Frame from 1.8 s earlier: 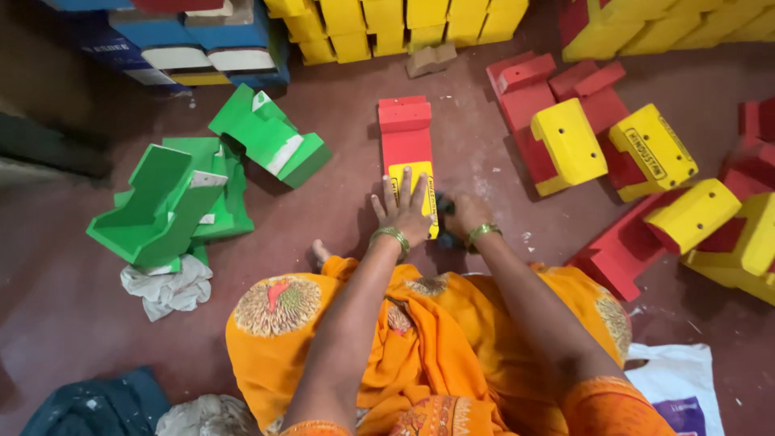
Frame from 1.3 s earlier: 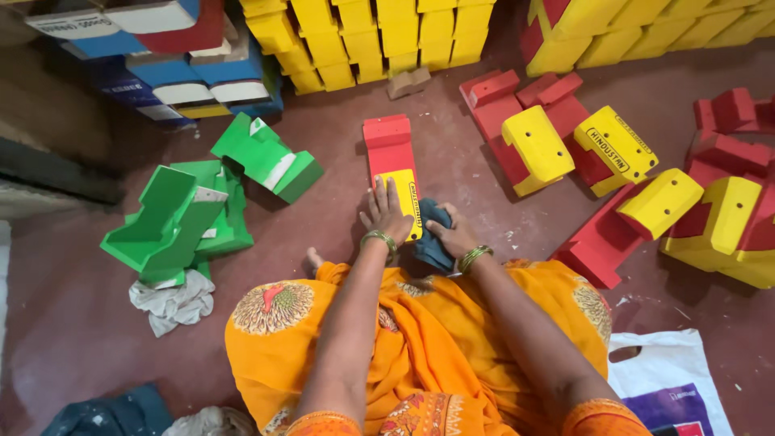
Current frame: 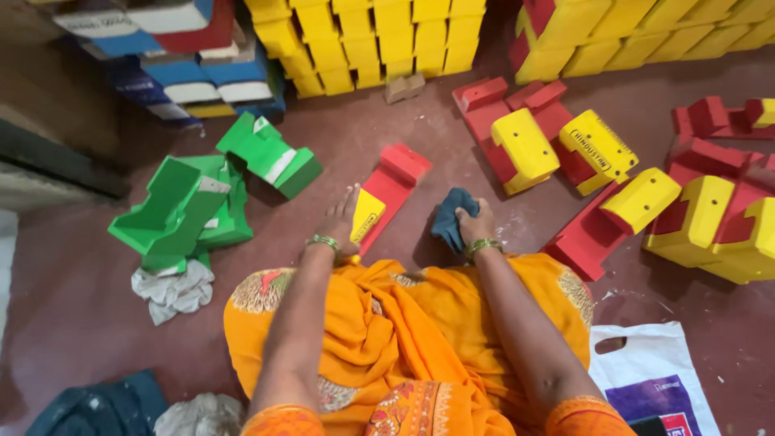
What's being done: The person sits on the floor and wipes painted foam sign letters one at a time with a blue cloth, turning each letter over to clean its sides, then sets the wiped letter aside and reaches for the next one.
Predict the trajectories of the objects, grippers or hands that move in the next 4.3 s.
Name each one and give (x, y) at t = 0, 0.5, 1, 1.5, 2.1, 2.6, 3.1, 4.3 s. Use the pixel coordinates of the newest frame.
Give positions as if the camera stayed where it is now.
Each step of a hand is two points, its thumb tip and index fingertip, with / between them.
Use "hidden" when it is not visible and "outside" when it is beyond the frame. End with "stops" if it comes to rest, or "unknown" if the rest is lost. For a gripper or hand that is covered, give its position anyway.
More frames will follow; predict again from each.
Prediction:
small blue cloth: (453, 218) (423, 189) (415, 185) (444, 179) (460, 185) (466, 207) (437, 218) (453, 206)
left hand: (360, 250)/(355, 183) (379, 208)/(356, 198) (390, 228)/(359, 194) stops
right hand: (456, 203)/(469, 194) (427, 203)/(422, 190) (416, 197)/(414, 192) (441, 181)/(442, 159) (461, 190)/(452, 172) (470, 201)/(459, 188) (452, 218)/(431, 213) (454, 205)/(441, 191)

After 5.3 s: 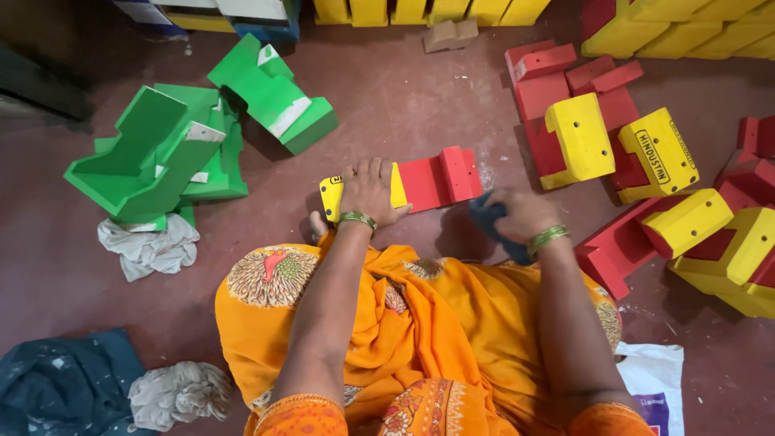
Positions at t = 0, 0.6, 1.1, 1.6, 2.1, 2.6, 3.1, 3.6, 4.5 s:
small blue cloth: (492, 220) (477, 249) (404, 153) (404, 247) (404, 152) (408, 228) (405, 146) (419, 198) (495, 181)
left hand: (408, 207)/(387, 162) (408, 207)/(386, 162) (393, 177)/(386, 162) (393, 177)/(387, 163) (395, 176)/(388, 162) (395, 174)/(388, 162) (395, 174)/(388, 162) (395, 175)/(389, 162) (401, 205)/(390, 158)
right hand: (498, 224)/(484, 204) (482, 232)/(466, 224) (401, 186)/(394, 155) (434, 248)/(410, 241) (416, 177)/(397, 157) (438, 240)/(408, 235) (419, 178)/(404, 152) (430, 240)/(400, 219) (502, 196)/(503, 166)

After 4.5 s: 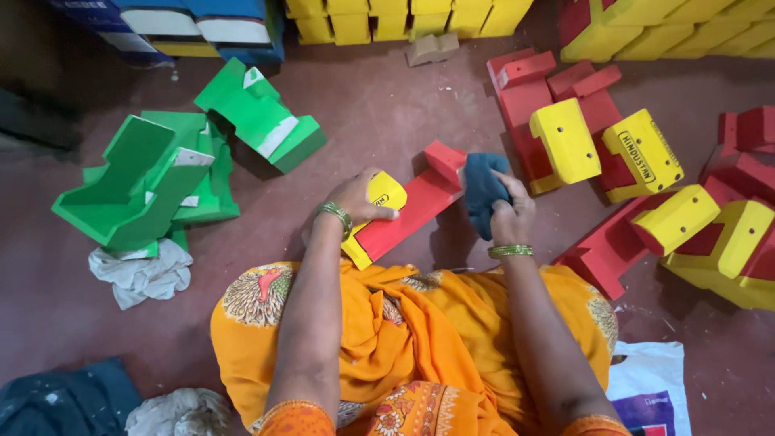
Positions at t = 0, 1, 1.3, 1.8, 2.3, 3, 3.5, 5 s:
small blue cloth: (484, 189) (450, 180) (407, 219) (474, 177) (455, 179) (500, 171) (505, 187) (512, 186)
left hand: (393, 217)/(379, 171) (394, 202)/(376, 161) (399, 207)/(382, 165) (403, 211)/(385, 167) (396, 206)/(380, 163) (399, 213)/(386, 167) (398, 213)/(386, 167) (400, 219)/(423, 190)
right hand: (493, 203)/(492, 174) (450, 204)/(446, 179) (407, 259)/(391, 236) (470, 204)/(464, 189) (465, 208)/(459, 184) (497, 186)/(509, 149) (496, 195)/(514, 173) (514, 185)/(547, 170)

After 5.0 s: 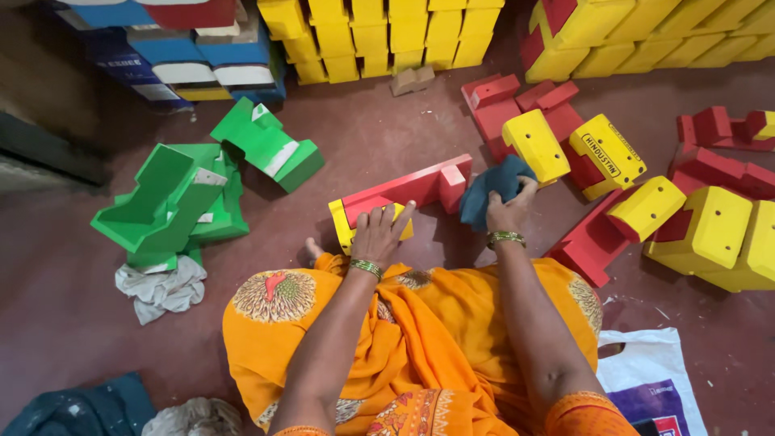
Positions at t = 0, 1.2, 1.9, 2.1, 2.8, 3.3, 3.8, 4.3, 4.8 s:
red and yellow toy truck body: (402, 202) (397, 217) (382, 209) (380, 209) (396, 210) (416, 216) (421, 199) (415, 192) (410, 191)
small blue cloth: (492, 189) (459, 173) (412, 183) (457, 179) (493, 186) (493, 200) (482, 189) (370, 241) (377, 221)
left hand: (394, 228)/(412, 197) (351, 234)/(351, 203) (350, 219)/(348, 213) (351, 218)/(349, 211) (367, 216)/(359, 209) (372, 224)/(367, 206) (366, 215)/(369, 209) (354, 198)/(361, 214) (361, 199)/(359, 213)
right hand: (494, 188)/(521, 172) (459, 198)/(458, 169) (422, 203)/(405, 181) (456, 188)/(450, 168) (493, 189)/(497, 167) (498, 211)/(509, 182) (482, 197)/(501, 169) (388, 263)/(364, 246) (385, 244)/(369, 222)

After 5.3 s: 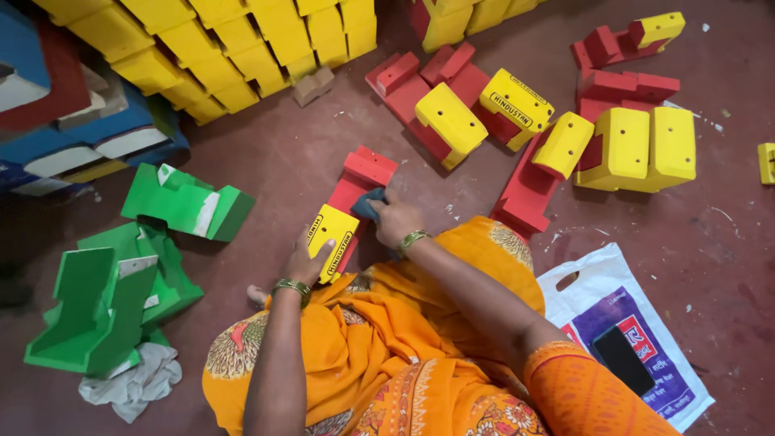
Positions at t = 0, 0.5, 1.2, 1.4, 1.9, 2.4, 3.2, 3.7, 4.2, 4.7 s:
red and yellow toy truck body: (346, 213) (341, 210) (328, 223) (316, 213) (262, 223) stops
small blue cloth: (369, 205) (337, 233) (326, 206) (330, 243) (320, 199) (315, 222) (312, 207) (313, 220) (297, 276) (309, 217)
left hand: (334, 241)/(305, 223) (350, 258)/(302, 234) (297, 227)/(311, 227) (290, 221)/(296, 218) (269, 225)/(266, 211) (272, 223)/(275, 208) (276, 224)/(280, 210) stops
right hand: (376, 222)/(364, 200) (352, 251)/(330, 232) (343, 228)/(319, 209) (343, 268)/(322, 250) (339, 218)/(318, 200) (335, 240)/(313, 228) (330, 224)/(311, 209) (331, 238)/(308, 225) (332, 278)/(307, 265) (326, 258)/(304, 244)

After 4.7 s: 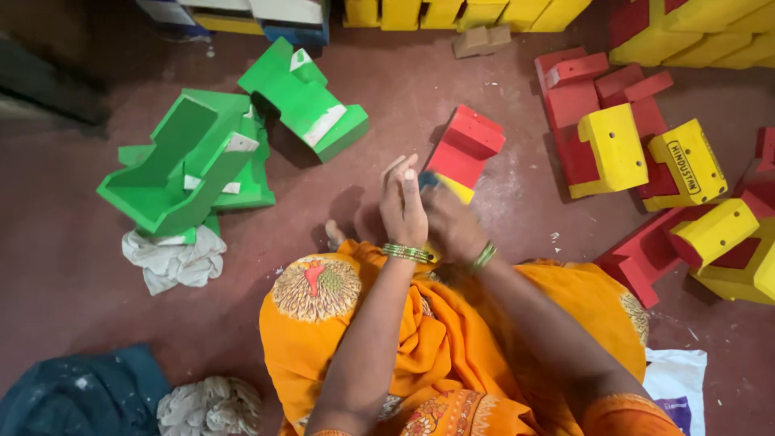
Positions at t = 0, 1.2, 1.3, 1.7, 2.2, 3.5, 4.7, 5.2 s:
small blue cloth: (427, 182) (426, 163) (429, 178) (382, 230) (382, 251) (468, 104) (467, 124) (467, 119)
left hand: (408, 174)/(413, 159) (408, 175)/(413, 159) (409, 174)/(414, 159) (411, 176)/(417, 162) (415, 176)/(419, 162) (453, 226)/(433, 171) stops
right hand: (422, 232)/(411, 208) (432, 196)/(425, 173) (422, 219)/(416, 195) (417, 246)/(403, 223) (409, 270)/(396, 243) (467, 120)/(468, 105) (465, 142)/(466, 119) (466, 135)/(470, 115)

